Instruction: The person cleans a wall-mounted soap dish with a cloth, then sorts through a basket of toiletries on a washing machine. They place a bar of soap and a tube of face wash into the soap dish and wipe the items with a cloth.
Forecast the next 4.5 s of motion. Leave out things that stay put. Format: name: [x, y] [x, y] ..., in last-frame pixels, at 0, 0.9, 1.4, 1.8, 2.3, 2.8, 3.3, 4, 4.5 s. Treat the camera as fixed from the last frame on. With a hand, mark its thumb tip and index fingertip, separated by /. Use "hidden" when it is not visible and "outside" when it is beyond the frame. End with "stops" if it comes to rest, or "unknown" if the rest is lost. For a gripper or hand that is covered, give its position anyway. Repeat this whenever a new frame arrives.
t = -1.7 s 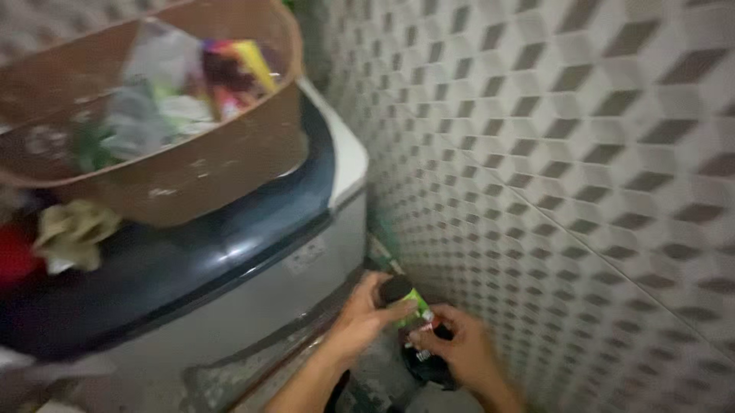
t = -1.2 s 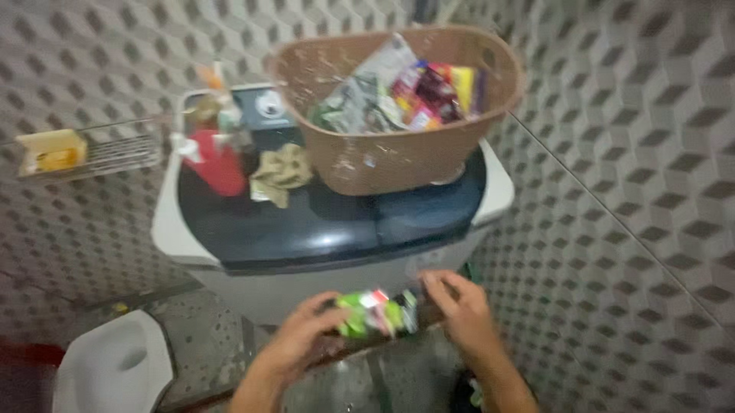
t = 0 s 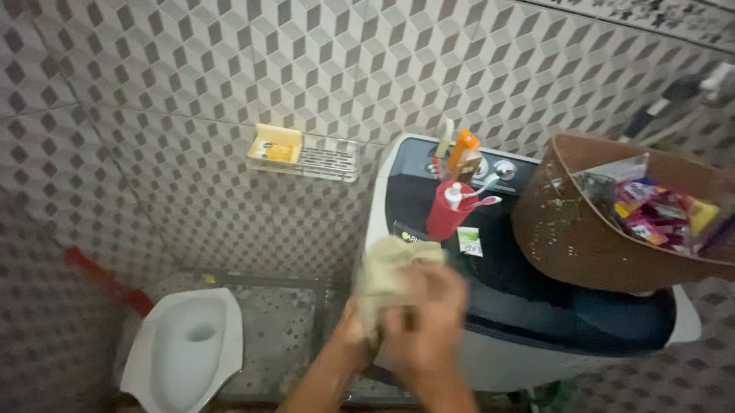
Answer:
black and green face wash tube: [404, 239] [348, 276] [348, 291] [351, 284] [330, 258] [341, 265] [359, 283] [361, 300] [360, 291]
beige cloth: [390, 275] [321, 326] [342, 239] [361, 229] [346, 314] [350, 286] [382, 234] [371, 280] [433, 252]
left hand: [378, 266]/[408, 272] [314, 291]/[342, 283] [326, 273]/[355, 271] [323, 265]/[363, 281] [293, 258]/[341, 256] [316, 274]/[339, 254] [345, 274]/[322, 240] [342, 285]/[379, 296] [324, 271]/[375, 294]
right hand: [394, 308]/[408, 274] [324, 331]/[338, 313] [343, 253]/[356, 253] [361, 241]/[375, 243] [353, 324]/[354, 301] [351, 300]/[381, 258] [375, 238]/[366, 239] [382, 276]/[388, 235] [426, 253]/[443, 219]

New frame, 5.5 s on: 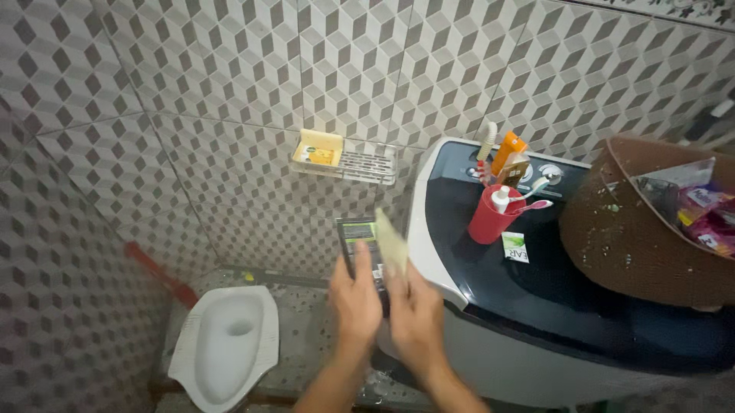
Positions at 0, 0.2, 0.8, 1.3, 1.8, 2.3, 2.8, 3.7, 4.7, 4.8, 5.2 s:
black and green face wash tube: [363, 259] [352, 264] [354, 263] [340, 235] [366, 125] [388, 104] [375, 99] [371, 93] [378, 116] [372, 117] [367, 121]
beige cloth: [392, 245] [387, 300] [390, 281] [385, 243] [379, 134] [370, 96] [386, 29] [336, 19] [398, 93] [396, 99] [392, 102]
left hand: [358, 247]/[364, 254] [335, 249]/[356, 256] [325, 251]/[362, 261] [314, 227]/[347, 226] [352, 124]/[361, 136] [389, 106]/[378, 101] [364, 104]/[379, 112] [345, 104]/[370, 111] [371, 116]/[372, 118] [367, 113]/[367, 114] [362, 120]/[364, 119]
right hand: [390, 274]/[383, 271] [405, 275]/[398, 276] [396, 271]/[392, 249] [410, 245]/[390, 242] [392, 163]/[386, 166] [401, 107]/[392, 122] [395, 93]/[400, 95] [358, 120]/[355, 107] [391, 121]/[392, 125] [383, 123]/[384, 126] [381, 129]/[378, 128]

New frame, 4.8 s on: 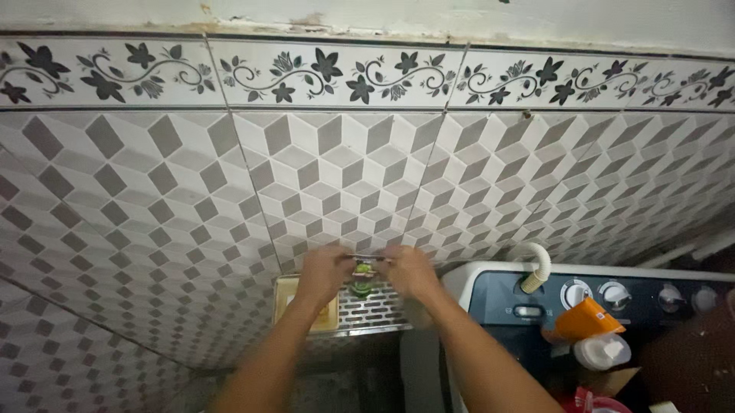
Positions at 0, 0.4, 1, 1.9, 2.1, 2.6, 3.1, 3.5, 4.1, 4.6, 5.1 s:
black and green face wash tube: [363, 274] [355, 273] [345, 279] stops
beige cloth: [416, 313] [408, 313] [400, 321] [542, 331] [526, 340] [517, 342] stops
red cup with toothbrushes: [597, 405] [597, 405] [597, 405] [597, 405] [597, 405] [597, 405] outside outside [647, 395] stops
gold Pantene tube: [612, 382] [612, 382] [612, 382] [612, 382] [612, 382] [612, 382] [612, 382] [592, 389] [539, 368] [496, 332] [462, 311]
left hand: [353, 262]/[352, 259] [346, 266]/[347, 258] [321, 280]/[326, 263] [346, 280]/[340, 267] [404, 311]/[405, 299] [515, 399]/[519, 382] [560, 399]/[566, 371] [575, 396]/[566, 387] [534, 370]/[519, 380] [485, 320]/[483, 334] [437, 297]/[470, 309]
right hand: [376, 266]/[376, 260] [374, 271]/[368, 261] [372, 275]/[374, 265] [477, 325]/[500, 300] [483, 344]/[499, 311] outside outside outside [599, 408]/outside [499, 344]/[490, 353] [445, 357]/[482, 328]

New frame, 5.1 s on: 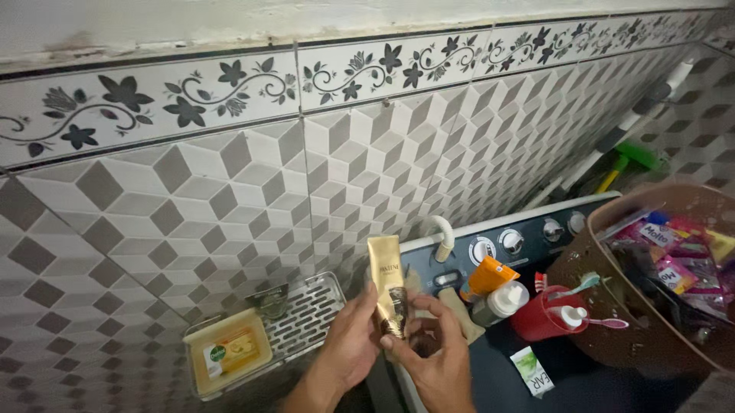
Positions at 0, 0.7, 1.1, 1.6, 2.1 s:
gold Pantene tube: [389, 293] [348, 282] [341, 285] [346, 286] [349, 290]
left hand: [366, 286]/[399, 288] [335, 270]/[357, 273] [328, 271]/[352, 273] [339, 281]/[356, 285] [345, 286]/[358, 291]
right hand: [385, 340]/[411, 302] [372, 305]/[352, 307] [364, 301]/[345, 308] [365, 301]/[352, 303] [362, 308]/[352, 310]

